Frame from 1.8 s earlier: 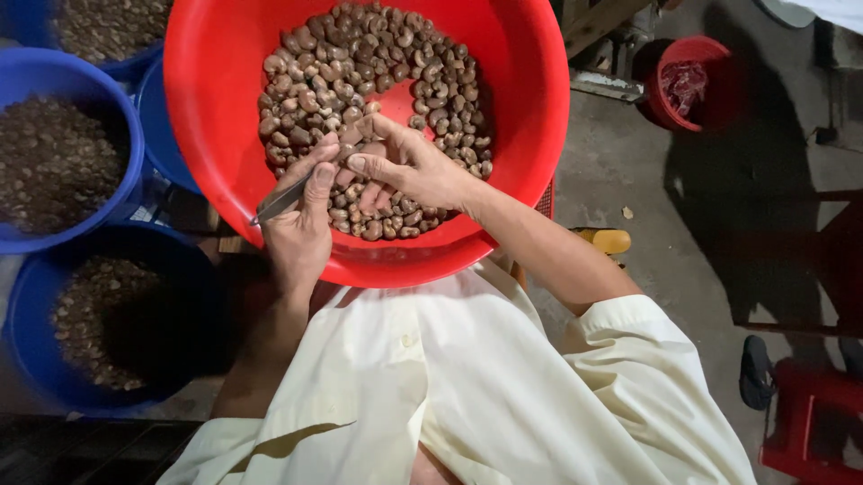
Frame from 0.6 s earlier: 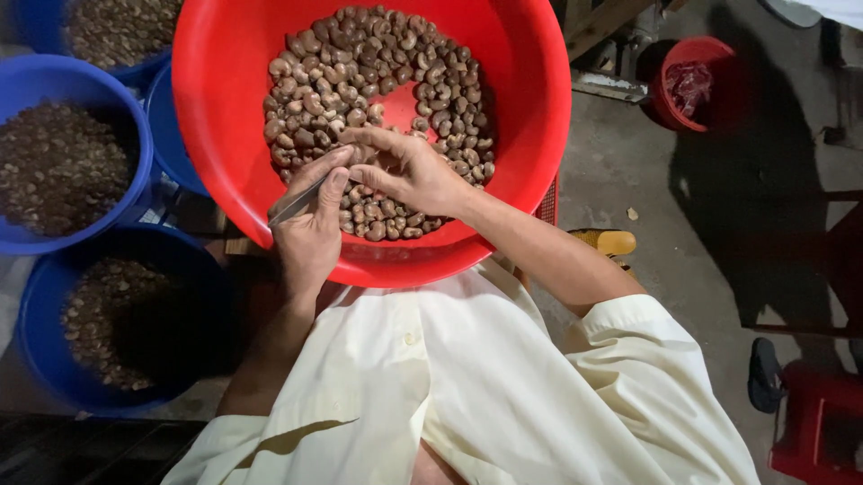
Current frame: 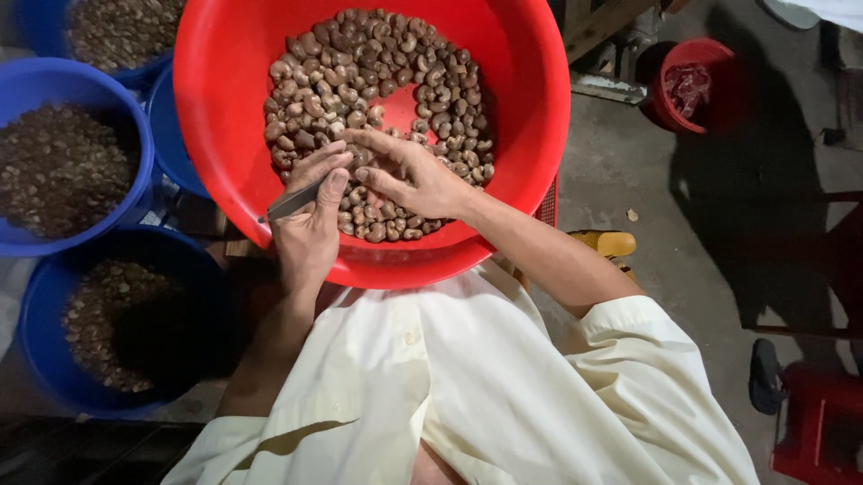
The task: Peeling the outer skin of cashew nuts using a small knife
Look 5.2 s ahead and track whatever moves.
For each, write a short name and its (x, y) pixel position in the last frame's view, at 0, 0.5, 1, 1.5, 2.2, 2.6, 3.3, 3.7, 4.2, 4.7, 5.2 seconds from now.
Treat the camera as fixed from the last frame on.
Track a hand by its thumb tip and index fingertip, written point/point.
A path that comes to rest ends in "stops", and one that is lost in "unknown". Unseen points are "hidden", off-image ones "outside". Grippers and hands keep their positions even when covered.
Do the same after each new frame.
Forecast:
right hand: (359, 172)/(339, 127) (361, 171)/(335, 129) (361, 166)/(334, 129) (358, 172)/(339, 130) (352, 172)/(340, 128) (356, 172)/(341, 132) (351, 180)/(345, 145) (359, 168)/(346, 134) (350, 174)/(345, 140) (347, 175)/(345, 147) (350, 181)/(356, 148)

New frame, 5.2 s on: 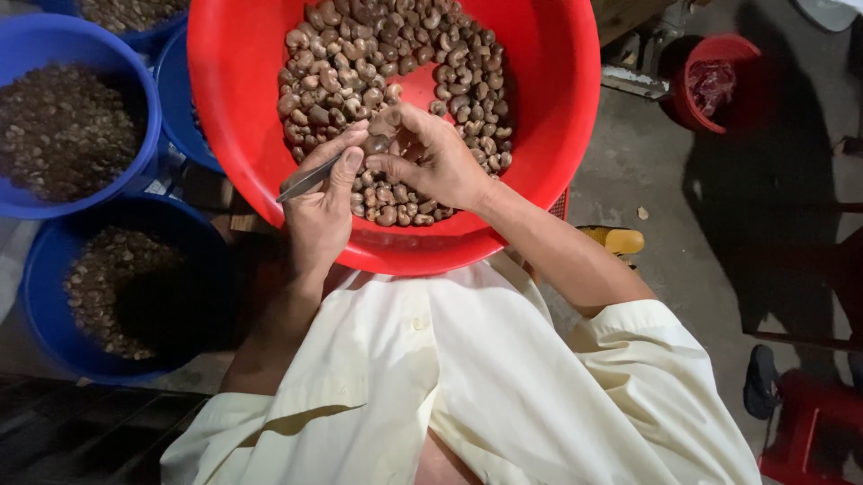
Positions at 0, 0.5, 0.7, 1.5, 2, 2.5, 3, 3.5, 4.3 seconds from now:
small metal knife: (310, 178) (306, 175) (314, 174) (320, 174) (320, 175) (331, 176) (313, 175) (310, 178) (300, 177)
brown cashew nut: (376, 144) (480, 61) (641, 37) hidden hidden hidden hidden hidden hidden
brown cashew nut: hidden hidden hidden hidden hidden hidden (383, 105) (370, 128) (359, 140)
left hand: (355, 151)/(362, 139) (348, 150)/(361, 136) (355, 150)/(368, 138) (359, 154)/(373, 146) (357, 154)/(373, 147) (365, 160)/(381, 154) (345, 149)/(358, 135) (345, 149)/(353, 133) (337, 149)/(345, 134)
right hand: (366, 163)/(375, 128) (473, 68)/(486, 51) (637, 40)/(648, 44) (632, 70)/(635, 64) (426, 67)/(426, 52) (454, 91)/(444, 82) (375, 118)/(373, 107) (365, 148)/(357, 129) (362, 154)/(358, 139)

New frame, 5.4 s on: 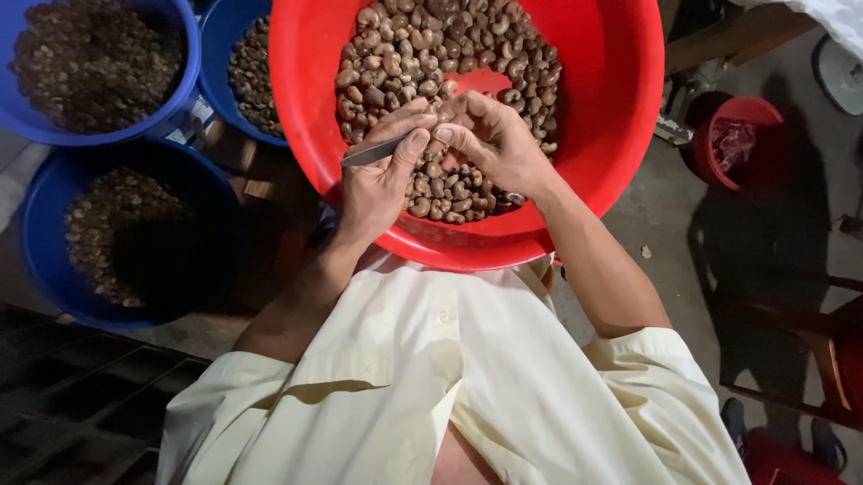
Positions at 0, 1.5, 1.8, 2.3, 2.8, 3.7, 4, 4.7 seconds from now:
left hand: (421, 136)/(432, 119) (420, 131)/(429, 120) (414, 129)/(425, 119) (408, 129)/(421, 114) (417, 133)/(429, 122) (438, 143)/(444, 129) stops
right hand: (440, 131)/(440, 130) (439, 131)/(438, 124) (436, 137)/(438, 127) (443, 126)/(435, 124) (433, 148)/(432, 121) (444, 140)/(433, 102) stops

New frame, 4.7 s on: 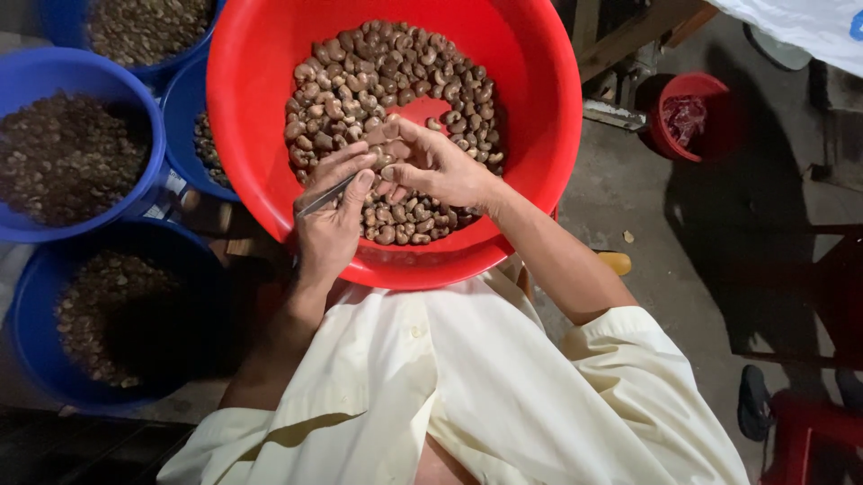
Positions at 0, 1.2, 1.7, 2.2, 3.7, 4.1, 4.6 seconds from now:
small metal knife: (329, 194) (326, 193) (329, 194) (321, 190) (334, 187) (337, 188) (322, 59)
brown cashew nut: (382, 160) (380, 160) (381, 164) (438, 115) hidden hidden hidden
left hand: (370, 171)/(373, 158) (366, 171)/(373, 158) (366, 172)/(373, 160) (359, 170)/(368, 159) (374, 172)/(384, 165) (373, 174)/(381, 163) (363, 43)/(373, 30)
right hand: (382, 172)/(368, 142) (378, 176)/(365, 155) (377, 178)/(368, 158) (448, 122)/(433, 99) (457, 105)/(445, 90) (365, 104)/(357, 85) (381, 56)/(374, 39)

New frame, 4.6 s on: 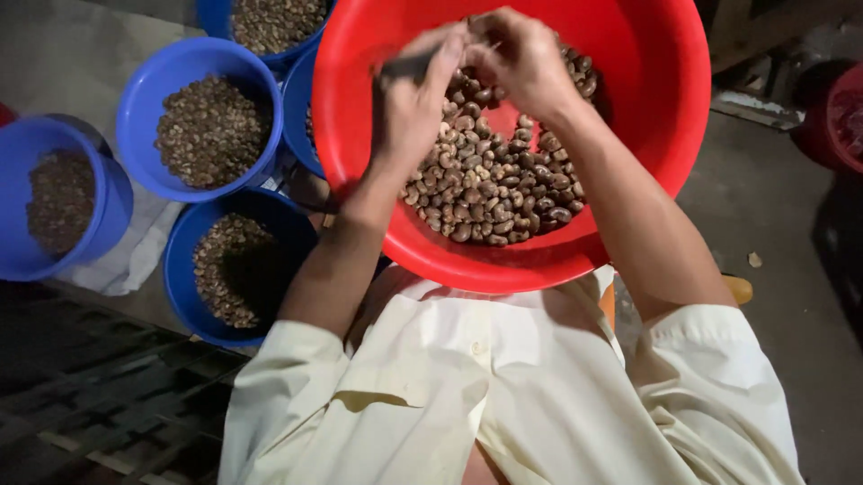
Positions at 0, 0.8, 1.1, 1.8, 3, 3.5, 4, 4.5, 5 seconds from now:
small metal knife: (411, 63) (451, 57) (449, 58) (440, 52) (450, 57) (445, 59) (438, 56) stops
brown cashew nut: (476, 38) (503, 48) (497, 52) (493, 39) (506, 47) (501, 51) (503, 48) (499, 43) (504, 33)
left hand: (453, 47)/(465, 31) (493, 46)/(504, 34) (489, 48)/(499, 36) (479, 42)/(485, 26) (490, 47)/(503, 35) (487, 48)/(498, 36) (484, 40)/(495, 31) stops
right hand: (474, 54)/(468, 36) (488, 54)/(501, 35) (481, 58)/(492, 42) (495, 42)/(478, 46) (503, 51)/(491, 45) (486, 54)/(483, 40) (493, 61)/(495, 24) (487, 60)/(492, 30) (504, 46)/(496, 38)

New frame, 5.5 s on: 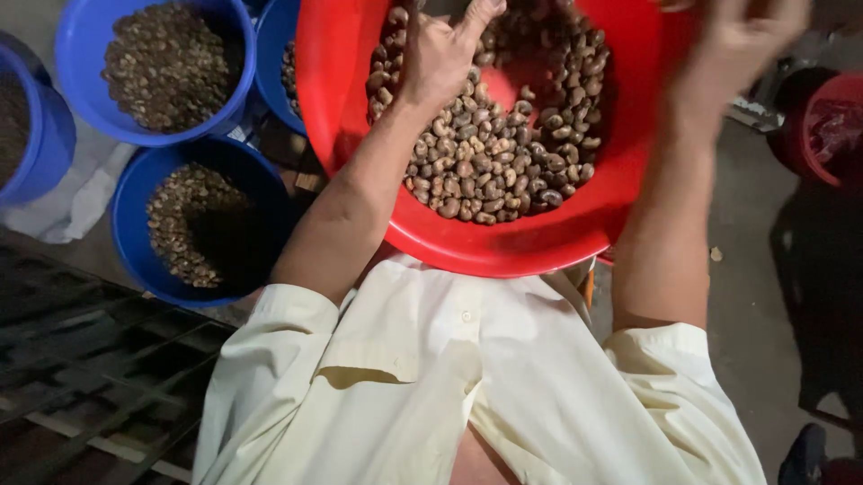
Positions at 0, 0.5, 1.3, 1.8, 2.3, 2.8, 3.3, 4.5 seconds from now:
small metal knife: (442, 5) outside outside outside outside outside outside outside
left hand: (492, 2)/(492, 49) (474, 19)/(461, 45) outside outside outside outside outside outside
right hand: outside (637, 175)/(653, 176) (519, 40)/outside (430, 79)/(431, 69) outside outside outside (484, 10)/outside

